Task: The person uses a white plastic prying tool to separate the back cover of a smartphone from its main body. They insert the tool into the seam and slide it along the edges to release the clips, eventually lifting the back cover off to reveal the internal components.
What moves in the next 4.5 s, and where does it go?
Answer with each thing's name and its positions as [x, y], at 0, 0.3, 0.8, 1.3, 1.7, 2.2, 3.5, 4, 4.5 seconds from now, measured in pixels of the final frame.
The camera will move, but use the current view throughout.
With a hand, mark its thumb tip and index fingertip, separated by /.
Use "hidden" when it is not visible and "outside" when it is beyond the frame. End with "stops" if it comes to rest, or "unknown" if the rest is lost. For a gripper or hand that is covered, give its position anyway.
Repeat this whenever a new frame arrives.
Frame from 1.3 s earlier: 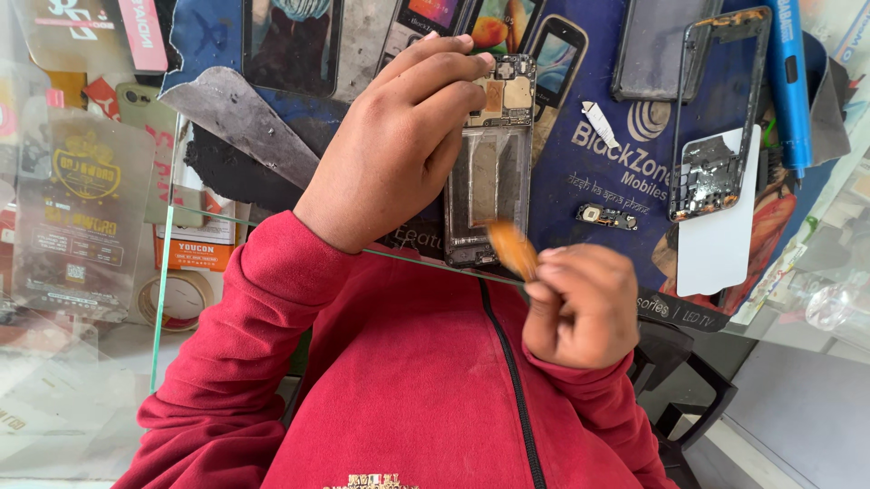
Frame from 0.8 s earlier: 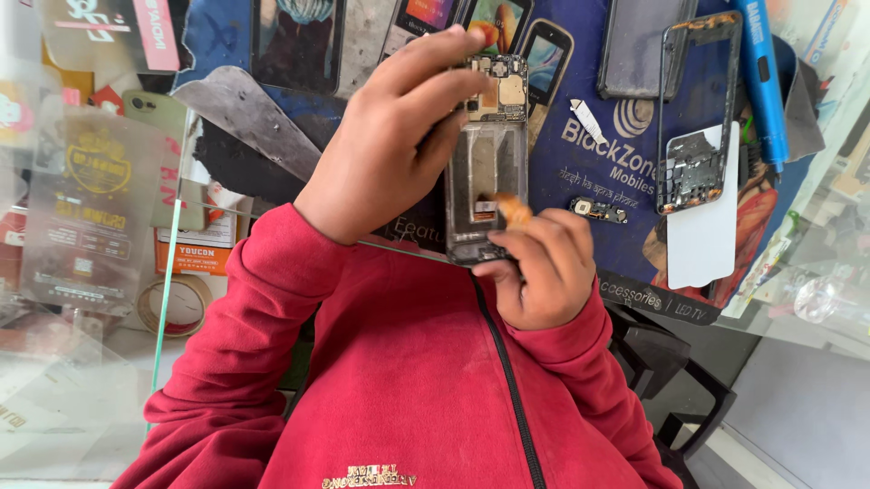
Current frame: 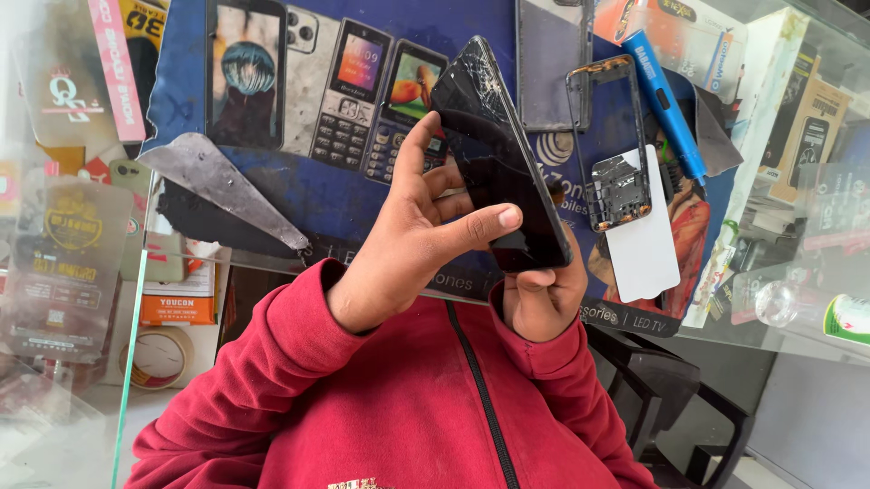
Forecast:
opened smartphone body: [506, 156] [506, 166] [537, 145] [526, 148] [525, 150] [553, 153] [557, 207] [597, 195] [599, 193]
cracked black phone screen: [498, 156] [500, 166] [522, 145] [520, 148] [521, 151] [523, 149] [525, 202] [570, 171] [572, 169]
phone motherboard: [466, 120] [485, 112] stops
left hand: [502, 215]/[436, 112] [530, 217]/[464, 102] [550, 247]/[479, 71] [533, 257]/[491, 91] [527, 257]/[495, 89] [526, 259]/[497, 87] [506, 274]/[565, 185] [515, 266]/[557, 168] [506, 262]/[544, 175]
right hand: [539, 279]/[535, 215] [524, 277]/[525, 240] [546, 284]/[553, 238] [529, 295]/[537, 247] [526, 293]/[538, 246] [547, 289]/[554, 247] [507, 320]/[647, 142] [518, 293]/[668, 162] [514, 286]/[667, 176]

